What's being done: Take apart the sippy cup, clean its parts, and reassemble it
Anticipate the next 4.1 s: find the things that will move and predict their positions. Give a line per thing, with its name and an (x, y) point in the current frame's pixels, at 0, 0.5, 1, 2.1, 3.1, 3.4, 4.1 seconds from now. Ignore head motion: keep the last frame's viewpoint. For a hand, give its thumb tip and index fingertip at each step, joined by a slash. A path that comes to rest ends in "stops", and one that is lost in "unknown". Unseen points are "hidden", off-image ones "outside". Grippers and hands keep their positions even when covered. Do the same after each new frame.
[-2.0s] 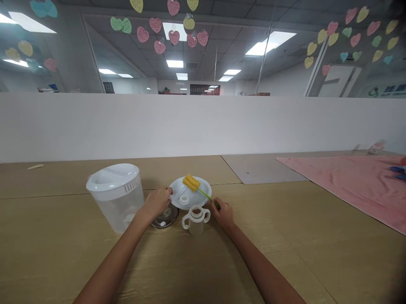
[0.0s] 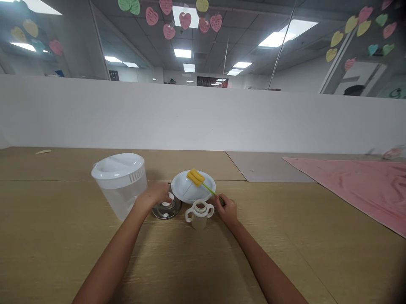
yellow sponge brush with green handle: (201, 182) (201, 182) (200, 184) (200, 184) (199, 184) (199, 184) (210, 176)

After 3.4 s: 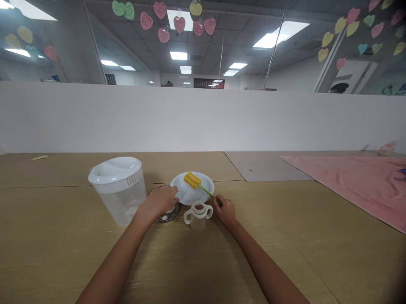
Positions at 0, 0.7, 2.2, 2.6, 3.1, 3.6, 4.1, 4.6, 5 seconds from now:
yellow sponge brush with green handle: (198, 185) (202, 172) (194, 168) (195, 169) (218, 163) (219, 170) (212, 177) (207, 165) (207, 165)
clear sippy cup with white handles: (198, 215) (201, 208) (180, 176) (194, 184) (180, 171) (199, 196) (197, 231) (197, 222) (197, 222)
right hand: (214, 197)/(215, 205) (223, 196)/(221, 203) (219, 204)/(220, 205) (218, 204)/(220, 204) (240, 196)/(239, 200) (235, 193)/(236, 199) (225, 199)/(226, 206) (207, 181)/(206, 182) (196, 186)/(193, 184)

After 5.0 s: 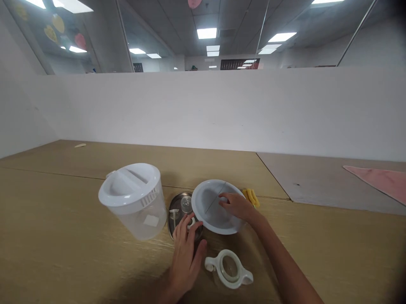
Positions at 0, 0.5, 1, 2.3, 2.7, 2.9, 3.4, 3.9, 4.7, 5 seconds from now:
weighted straw with round valve disc: (174, 214) (174, 214) (174, 214) (174, 214) (174, 214) (174, 214) (183, 209) (212, 208) (240, 207) (241, 209)
thin wire straw brush: (214, 199) (214, 199) (219, 193) (219, 193) (219, 192) (219, 192) (216, 192) (235, 168) (284, 172) (293, 175)
left hand: (201, 240)/(203, 226) (195, 236)/(190, 212) (191, 230)/(193, 219) (192, 232)/(186, 216) (193, 235)/(186, 217) (195, 238)/(189, 217) (186, 228)/(190, 215) (206, 215)/(207, 210) (233, 212)/(245, 207) (232, 212)/(245, 208)
right hand: (224, 203)/(220, 199) (216, 204)/(213, 195) (217, 204)/(218, 210) (217, 205)/(217, 209) (217, 204)/(218, 210) (217, 204)/(218, 210) (222, 201)/(216, 201) (242, 185)/(234, 176) (254, 190)/(247, 191) (259, 191)/(249, 192)

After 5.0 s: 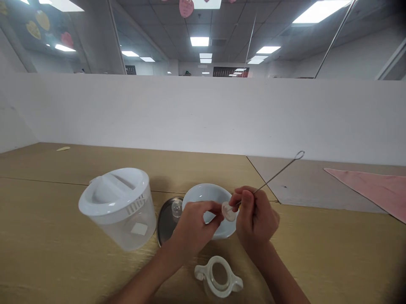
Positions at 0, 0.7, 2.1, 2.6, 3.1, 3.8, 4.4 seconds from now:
thin wire straw brush: (271, 178) (263, 175) (264, 229) (251, 227) (239, 225) hidden hidden
left hand: (220, 215)/(232, 210) (219, 210)/(229, 206) (226, 210)/(238, 215) (227, 215)/(239, 218) (228, 217)/(239, 224) (224, 214)/(237, 210) (221, 218)/(238, 214)
right hand: (245, 193)/(235, 194) (239, 187)/(234, 190) (237, 213)/(227, 218) unknown

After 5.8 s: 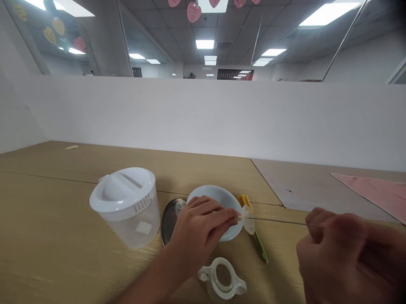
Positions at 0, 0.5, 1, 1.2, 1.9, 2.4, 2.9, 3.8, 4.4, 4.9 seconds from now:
clear sippy cup with white handles: (222, 279) (222, 279) (222, 279) (222, 279) (222, 279) (222, 279) (222, 279) (222, 279) (222, 279) (221, 268)
weighted straw with round valve disc: (246, 220) (242, 215) (216, 213) (215, 219) (216, 215) (225, 208) (231, 208) (240, 210) (233, 223) (240, 225)
thin wire straw brush: hidden hidden (273, 193) (235, 206) (224, 203) hidden hidden hidden (208, 212) (208, 212)
left hand: (233, 220)/(238, 219) (230, 217)/(234, 216) (203, 211)/(206, 218) (200, 218)/(205, 224) (211, 214)/(213, 222) (219, 210)/(218, 220) (221, 217)/(224, 225) (232, 241)/(226, 231) (224, 253)/(218, 253) (213, 241)/(218, 246)

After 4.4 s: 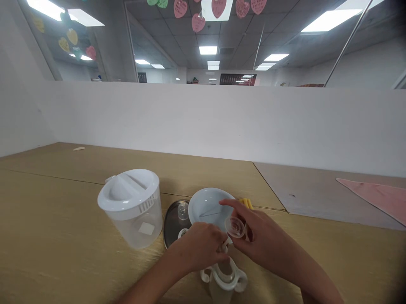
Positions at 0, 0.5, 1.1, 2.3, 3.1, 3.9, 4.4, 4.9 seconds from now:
clear sippy cup with white handles: (223, 278) (223, 270) (217, 261) stops
white screw collar ring: (183, 233) (183, 233) (183, 233) (183, 233) (183, 233) (183, 233) (183, 242) (214, 217)
weighted straw with round valve disc: (235, 226) (242, 228) (234, 234) (218, 252) (219, 253) stops
left hand: (226, 256)/(220, 256) (215, 244)/(220, 249) (216, 240)/(220, 249) (184, 219)/(187, 220) (185, 206)/(187, 205) (188, 227)/(189, 222) (180, 229)/(186, 228) (219, 222)/(223, 230)
right hand: (234, 233)/(220, 205) (241, 233)/(224, 205) (234, 239)/(217, 216) (217, 252)/(222, 241) (217, 253)/(225, 244) (219, 249)/(225, 242) (217, 246)/(221, 236) (215, 225)/(206, 203)

